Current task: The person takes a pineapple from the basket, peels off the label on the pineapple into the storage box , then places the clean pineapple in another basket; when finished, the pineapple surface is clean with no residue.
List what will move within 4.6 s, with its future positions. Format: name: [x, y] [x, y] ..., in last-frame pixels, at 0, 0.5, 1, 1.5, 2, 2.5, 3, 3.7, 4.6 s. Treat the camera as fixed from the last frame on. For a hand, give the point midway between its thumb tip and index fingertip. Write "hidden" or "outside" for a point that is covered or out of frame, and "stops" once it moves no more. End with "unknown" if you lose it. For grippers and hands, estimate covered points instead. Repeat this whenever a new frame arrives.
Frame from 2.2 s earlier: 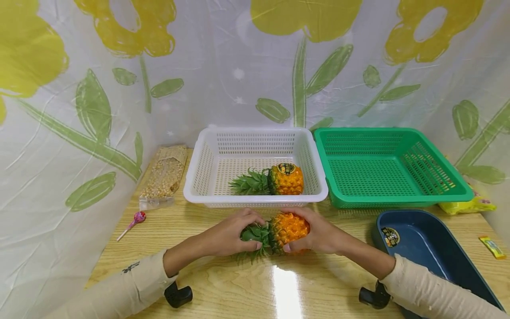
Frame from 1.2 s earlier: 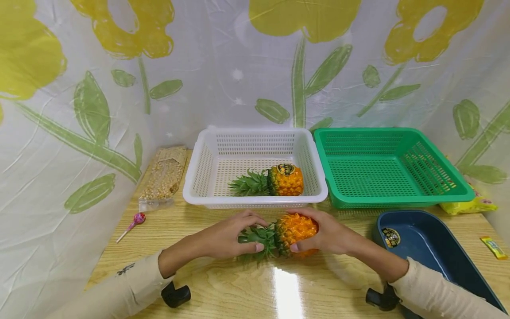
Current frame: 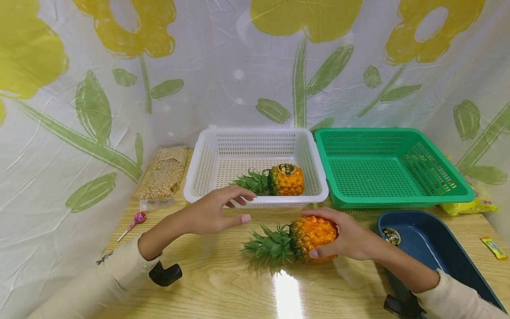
orange pineapple with green crown: [303, 240] [310, 234] [317, 226] [324, 215] [333, 201] [343, 187] [361, 170] [372, 156] [384, 149]
left hand: [246, 206] [239, 192] [235, 193] [235, 198] [235, 202] stops
right hand: [299, 230] [307, 224] [316, 216] [325, 203] [334, 190] [344, 176] [361, 162] [370, 150] [384, 142]

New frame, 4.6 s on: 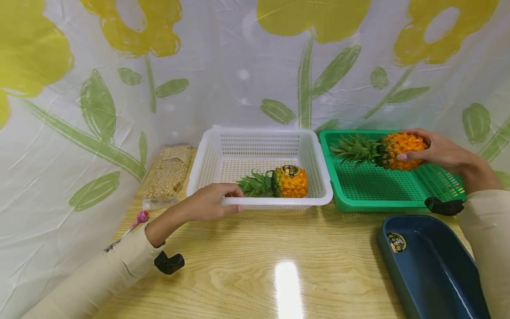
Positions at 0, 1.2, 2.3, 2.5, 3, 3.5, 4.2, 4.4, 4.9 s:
orange pineapple with green crown: [390, 152] [380, 159] [376, 160] stops
right hand: [390, 144] [379, 151] [377, 153] [377, 153] [378, 156] [379, 154] [377, 152] [377, 152] [379, 147]

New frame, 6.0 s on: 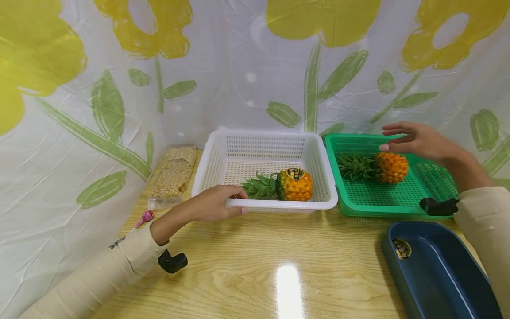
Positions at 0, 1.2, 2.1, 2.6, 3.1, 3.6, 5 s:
left hand: [243, 206] [242, 207] [236, 195] [216, 172] [207, 169] [209, 172] [211, 175]
right hand: [374, 138] [309, 155] [284, 162] [281, 168] [277, 172] [275, 175] [277, 180]

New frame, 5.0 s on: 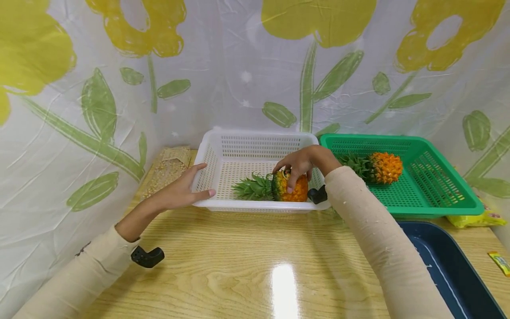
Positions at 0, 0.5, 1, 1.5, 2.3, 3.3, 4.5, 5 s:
yellow-orange pineapple with green crown: [280, 186] [281, 186] [280, 184] [282, 175] [291, 173] [310, 219] [300, 248] [295, 249]
right hand: [272, 181] [272, 180] [272, 177] [275, 169] [284, 168] [301, 210] [292, 242] [286, 242]

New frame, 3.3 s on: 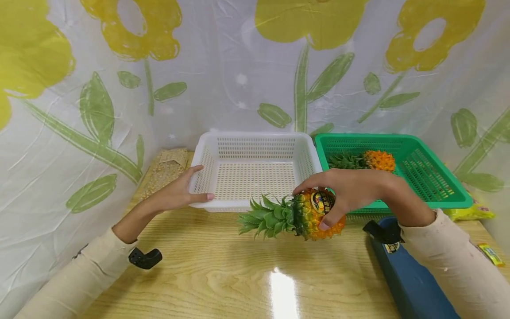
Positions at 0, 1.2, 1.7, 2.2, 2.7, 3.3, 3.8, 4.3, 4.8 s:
yellow-orange pineapple with green crown: [305, 215] [296, 243] [291, 245] [288, 243] stops
left hand: [202, 179] [202, 178] [202, 178] [202, 178] [197, 175] [200, 174] [223, 191] [250, 215] [265, 230]
right hand: [297, 207] [288, 238] [283, 239] stops

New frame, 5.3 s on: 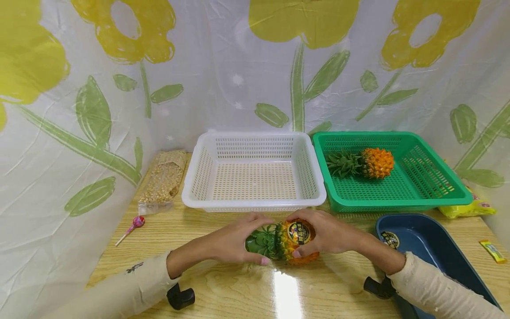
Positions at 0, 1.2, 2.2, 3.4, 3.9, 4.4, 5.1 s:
right hand: [282, 235] [285, 229] [287, 228] [291, 223] stops

